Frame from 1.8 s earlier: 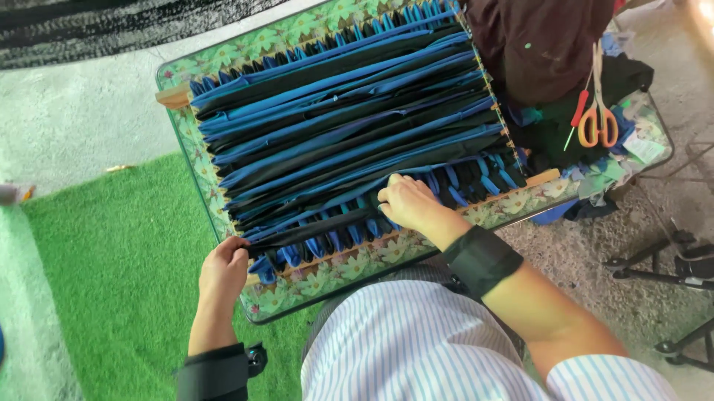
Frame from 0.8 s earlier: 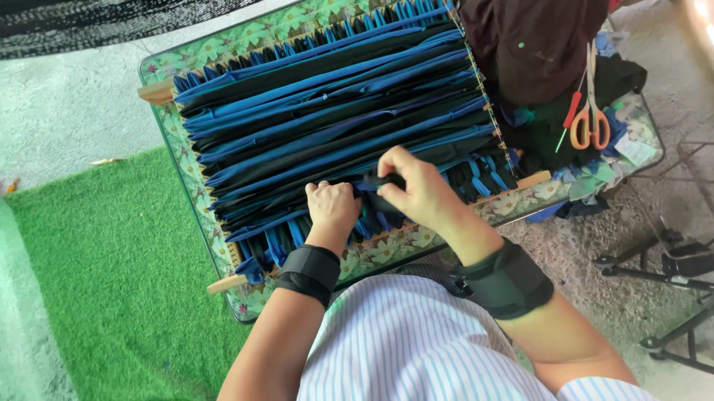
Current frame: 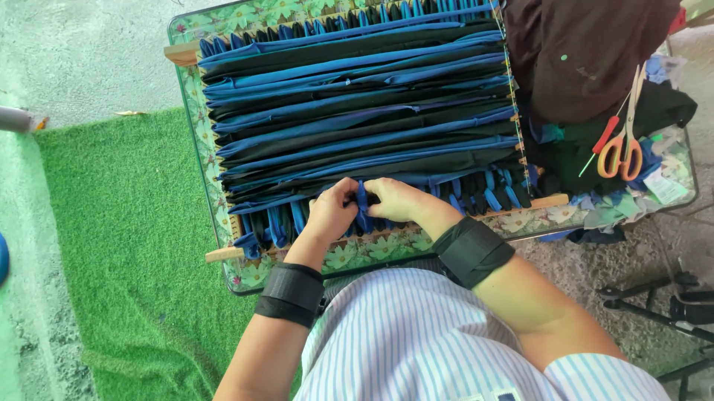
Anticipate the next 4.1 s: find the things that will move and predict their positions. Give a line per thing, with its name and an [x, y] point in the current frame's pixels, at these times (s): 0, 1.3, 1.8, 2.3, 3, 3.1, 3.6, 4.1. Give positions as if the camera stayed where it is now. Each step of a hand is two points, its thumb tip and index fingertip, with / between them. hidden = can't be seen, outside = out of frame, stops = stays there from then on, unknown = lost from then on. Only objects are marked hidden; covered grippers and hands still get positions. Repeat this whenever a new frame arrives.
black fabric strip: [364, 198] [366, 180] [382, 187] [359, 196] [354, 194] [349, 193] [336, 206] [360, 163]
left hand: [355, 206]/[358, 189] [348, 162]/[355, 168] [369, 190]/[361, 185] [350, 203]/[354, 195] [339, 199]/[341, 193] [322, 205]/[320, 198] [256, 222]/[254, 218] [343, 163]/[343, 162]
right hand: [370, 211]/[363, 199] [369, 180]/[377, 167] [384, 182]/[391, 178] [359, 184]/[363, 190] [363, 185]/[368, 176] [368, 185]/[374, 176] [378, 197]/[377, 191] [350, 165]/[359, 142]

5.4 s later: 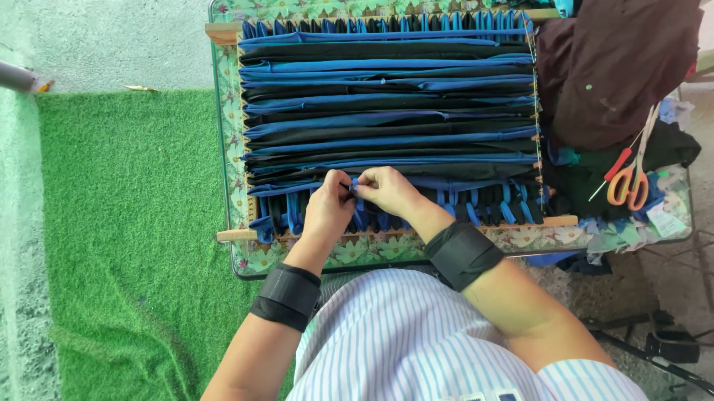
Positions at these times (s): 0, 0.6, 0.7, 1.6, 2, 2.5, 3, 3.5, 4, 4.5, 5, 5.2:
black fabric strip: [350, 192] [336, 208] [338, 202] [363, 178] [346, 196] [327, 207] [329, 169] [359, 175] [347, 198] [318, 208] [327, 187] [348, 167]
left hand: [352, 200]/[348, 184] [272, 207]/[278, 209] [281, 204]/[287, 204] [363, 187]/[356, 185] [339, 207]/[342, 197] [264, 216]/[267, 205] [324, 157]/[323, 147] [360, 193]/[351, 190] [342, 202]/[347, 198] [269, 215]/[269, 208] [318, 191]/[322, 181] [339, 166]/[343, 171]
right hand: [357, 192]/[357, 191] [374, 200]/[371, 196] [373, 189]/[373, 184] [369, 181]/[360, 185] [349, 210]/[352, 205] [355, 202]/[354, 195] [333, 187]/[338, 177] [365, 178]/[362, 168] [352, 209]/[347, 206] [345, 200]/[355, 197] [320, 201]/[327, 180] [349, 169]/[353, 160]

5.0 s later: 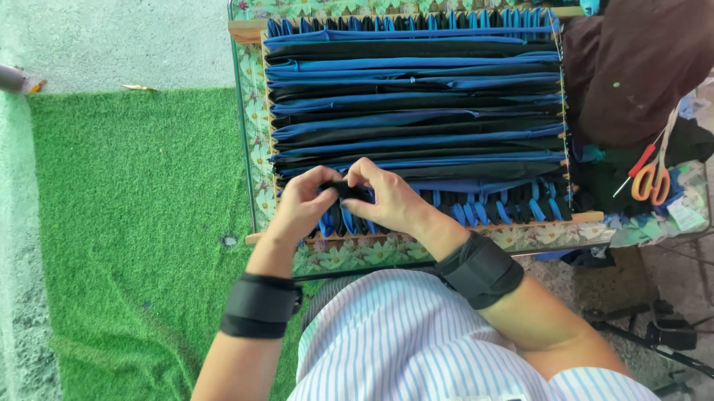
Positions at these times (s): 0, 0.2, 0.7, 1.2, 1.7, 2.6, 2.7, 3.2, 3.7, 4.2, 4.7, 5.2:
black fabric strip: [350, 190] [372, 170] [364, 182] [350, 196] [330, 208] [348, 184] [348, 191] [339, 203] [322, 215] [351, 174] [343, 190] [328, 206]
left hand: [339, 194]/[344, 184] [360, 168]/[364, 174] [363, 191]/[360, 186] [349, 205]/[348, 187] [284, 213]/[286, 212] [353, 195]/[346, 191] [348, 199]/[341, 193] [337, 212]/[336, 197] [284, 223]/[286, 213] [335, 180]/[343, 188] [339, 197]/[335, 193] [308, 212]/[311, 201]
right hand: [346, 206]/[354, 183] [373, 172]/[378, 163] [370, 182]/[368, 179] [358, 205]/[362, 202] [361, 197]/[359, 191] [350, 190]/[355, 186] [353, 194]/[355, 190] [359, 201]/[353, 196] [360, 219]/[355, 212] [356, 181]/[357, 172] [351, 198]/[353, 189] [358, 194]/[354, 189]

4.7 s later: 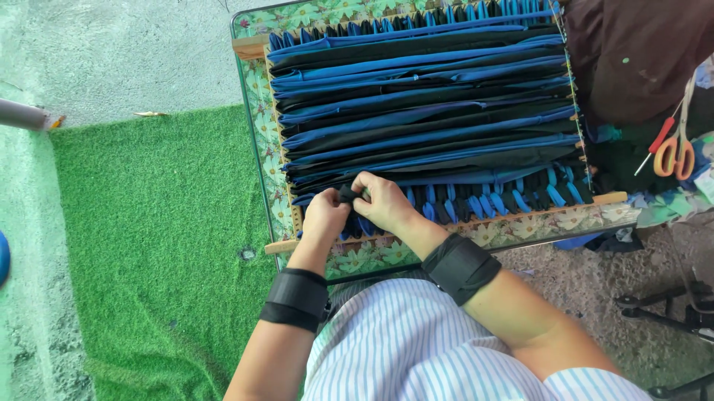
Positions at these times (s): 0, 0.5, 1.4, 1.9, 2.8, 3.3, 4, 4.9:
black fabric strip: [348, 195] [335, 212] [345, 194] [339, 192] [345, 206] [322, 211] [336, 193] [341, 191]
left hand: [345, 202]/[342, 198] [316, 219]/[318, 208] [333, 196]/[336, 193] [338, 200]/[334, 194] [337, 201]/[343, 201] [303, 218]/[302, 206] [335, 199]/[327, 197] [335, 202]/[324, 194]
right hand: [357, 202]/[357, 192] [363, 197]/[358, 192] [353, 188]/[351, 178] [345, 191]/[344, 184] [349, 204]/[347, 192] [354, 201]/[349, 200] [339, 193]/[333, 191] [344, 192]/[339, 189]

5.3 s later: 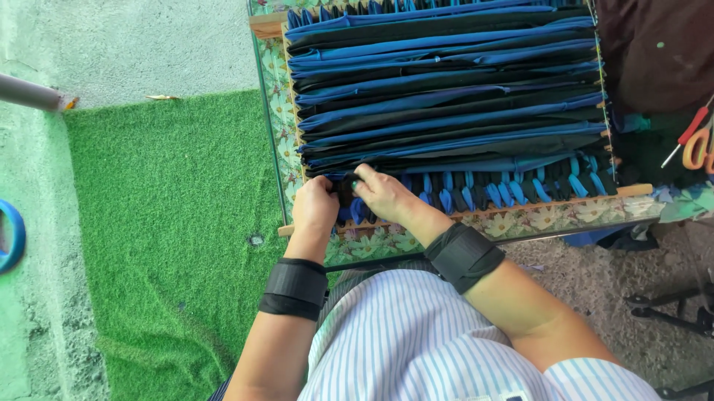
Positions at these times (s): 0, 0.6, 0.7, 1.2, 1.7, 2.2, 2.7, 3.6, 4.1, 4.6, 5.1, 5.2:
black fabric strip: [346, 186] [343, 191] [343, 190] [335, 194] [330, 193] [334, 196] [328, 197] [322, 203] [324, 203] [322, 194] [320, 198] [320, 199]
left hand: [333, 193]/[330, 185] [334, 190]/[339, 192] [332, 195]/[339, 193] [319, 198]/[320, 187] [321, 196]/[324, 186] [325, 203]/[320, 197] [323, 210]/[318, 207] [314, 208]/[310, 204] [317, 210]/[311, 193] [317, 198]/[321, 201] [312, 203]/[308, 203] [314, 203]/[309, 202]
right hand: [356, 183]/[357, 180] [352, 191]/[349, 183] [351, 193]/[348, 185] [353, 203]/[363, 195] [337, 196]/[333, 180] [339, 197]/[337, 188] [336, 203]/[336, 195] [326, 204]/[322, 189] [333, 199]/[329, 194] [329, 189]/[328, 185] [329, 196]/[329, 191] [329, 198]/[328, 192]

